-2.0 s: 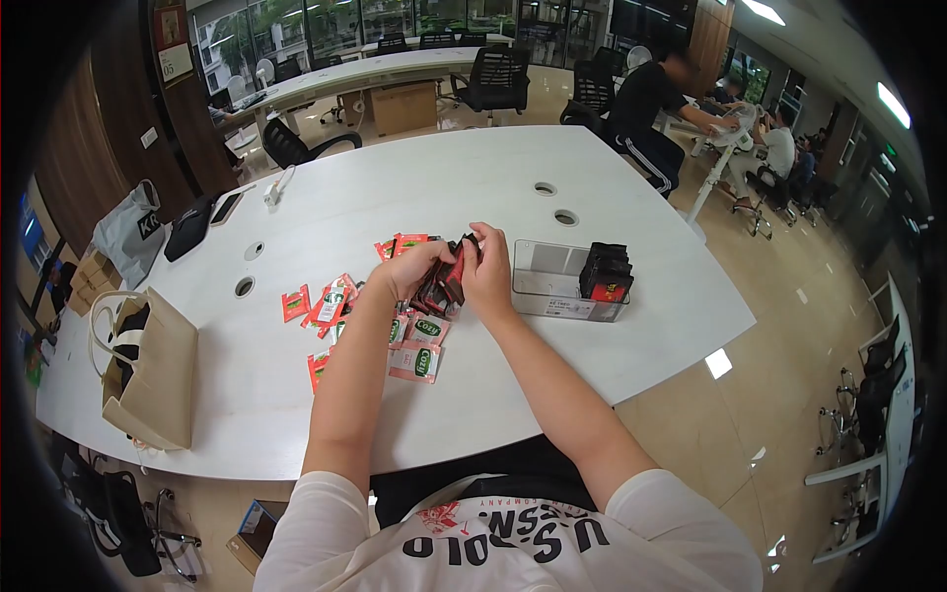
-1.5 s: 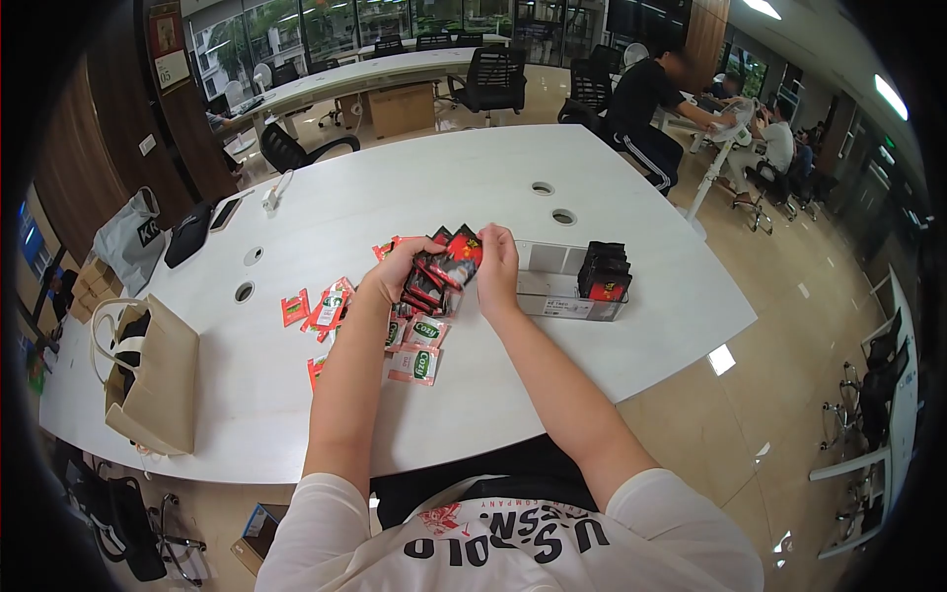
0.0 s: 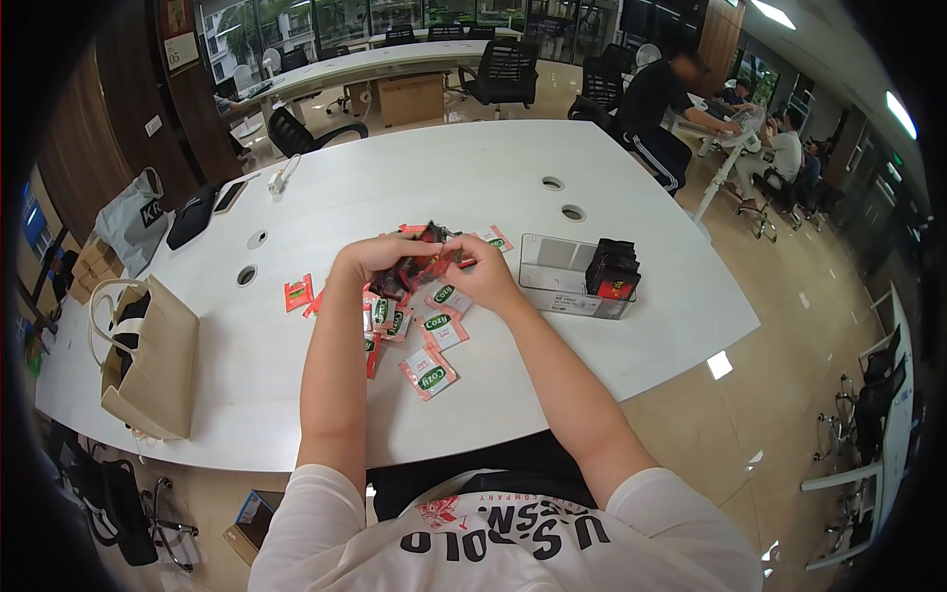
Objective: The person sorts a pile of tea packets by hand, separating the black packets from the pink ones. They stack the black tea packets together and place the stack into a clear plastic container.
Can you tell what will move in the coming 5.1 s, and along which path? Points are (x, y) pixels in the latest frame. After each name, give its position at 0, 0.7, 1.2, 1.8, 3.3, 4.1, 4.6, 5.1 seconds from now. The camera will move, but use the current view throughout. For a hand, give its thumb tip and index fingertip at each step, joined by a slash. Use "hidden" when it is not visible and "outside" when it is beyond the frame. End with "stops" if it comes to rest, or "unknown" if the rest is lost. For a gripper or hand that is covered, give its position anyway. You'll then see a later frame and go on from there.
stack of black tea packets: (410, 266) (380, 230) (383, 234) (379, 237) (367, 304) (332, 292) (328, 291) (322, 291)
black and red tea packet: hidden (439, 260) (437, 259) (446, 240) hidden hidden hidden hidden
left hand: (435, 249)/(438, 252) (381, 210)/(403, 211) (389, 211)/(403, 221) (391, 211)/(400, 224) (348, 260)/(382, 275) (314, 270)/(340, 264) (307, 268)/(335, 266) (303, 265)/(330, 263)
right hand: (446, 268)/(442, 254) (451, 274)/(453, 250) (447, 273)/(452, 254) (453, 252)/(460, 256) (391, 303)/(379, 289) (408, 260)/(400, 255) (425, 255)/(425, 233) (428, 241)/(433, 241)

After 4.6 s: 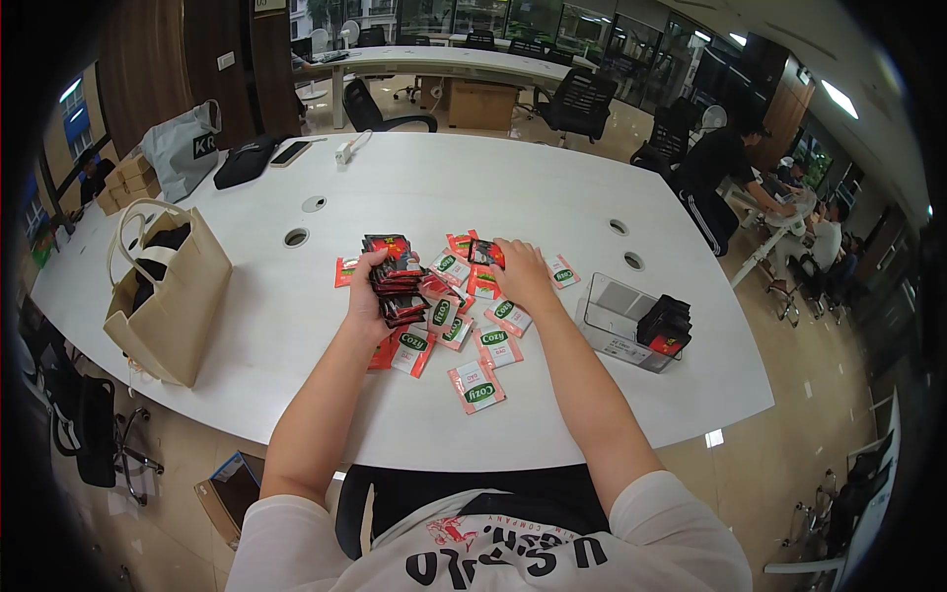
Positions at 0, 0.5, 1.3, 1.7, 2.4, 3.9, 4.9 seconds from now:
stack of black tea packets: (397, 280) (390, 278) (404, 290) (368, 264) (381, 265) (446, 297) (405, 282)
black and red tea packet: (485, 253) (492, 251) (404, 278) hidden hidden hidden hidden
black and red tea packet: hidden hidden hidden (445, 304) (458, 198) hidden hidden
pink Cozy tea packet: (476, 386) (476, 386) (476, 386) (476, 386) (476, 386) (476, 386) (438, 316)
left hand: (381, 251)/(410, 256) (377, 246)/(405, 251) (386, 255)/(422, 257) (345, 244)/(380, 230) (370, 245)/(392, 248) (452, 308)/(441, 255) (384, 258)/(417, 259)
right hand: (493, 268)/(498, 246) (501, 255)/(505, 256) (448, 271)/(430, 257) (448, 317)/(440, 293) (483, 219)/(477, 220) (456, 332)/(469, 264) (425, 329)/(455, 274)

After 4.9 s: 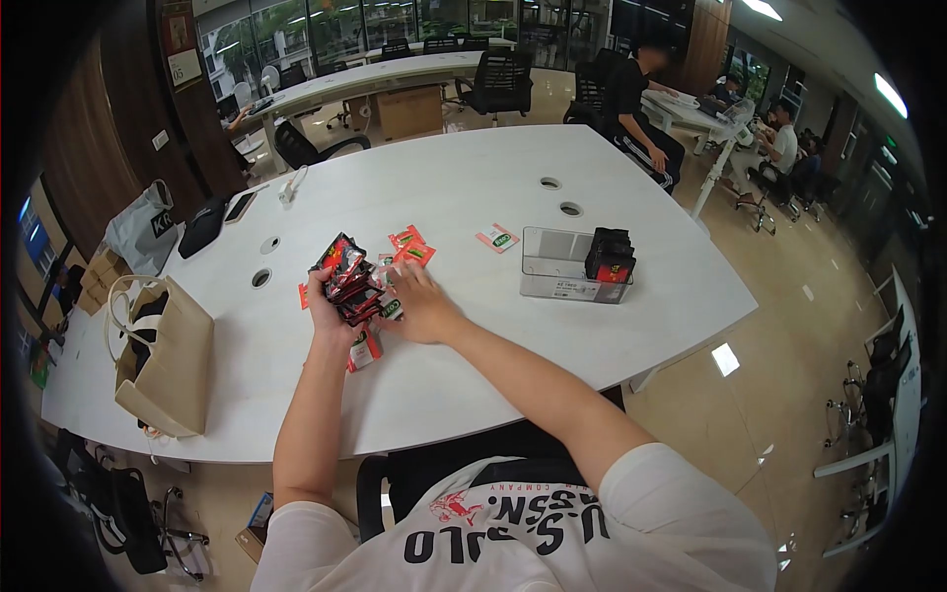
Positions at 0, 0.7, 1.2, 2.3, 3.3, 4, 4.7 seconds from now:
stack of black tea packets: (349, 281) (405, 341) (418, 345) (444, 305) (453, 314) (452, 312) (452, 304)
black packet with red back: hidden hidden hidden hidden hidden (458, 346) (470, 379)
left hand: (327, 266)/(354, 260) (411, 335)/(414, 323) (383, 279)/(398, 270) (452, 344)/(426, 275) (458, 354)/(417, 269) (450, 340)/(426, 272) (456, 342)/(429, 273)
right hand: (381, 319)/(395, 265) (419, 364)/(392, 294) (423, 371)/(431, 310) (452, 342)/(458, 268) (464, 343)/(468, 289) (462, 335)/(456, 299) (460, 329)/(469, 269)

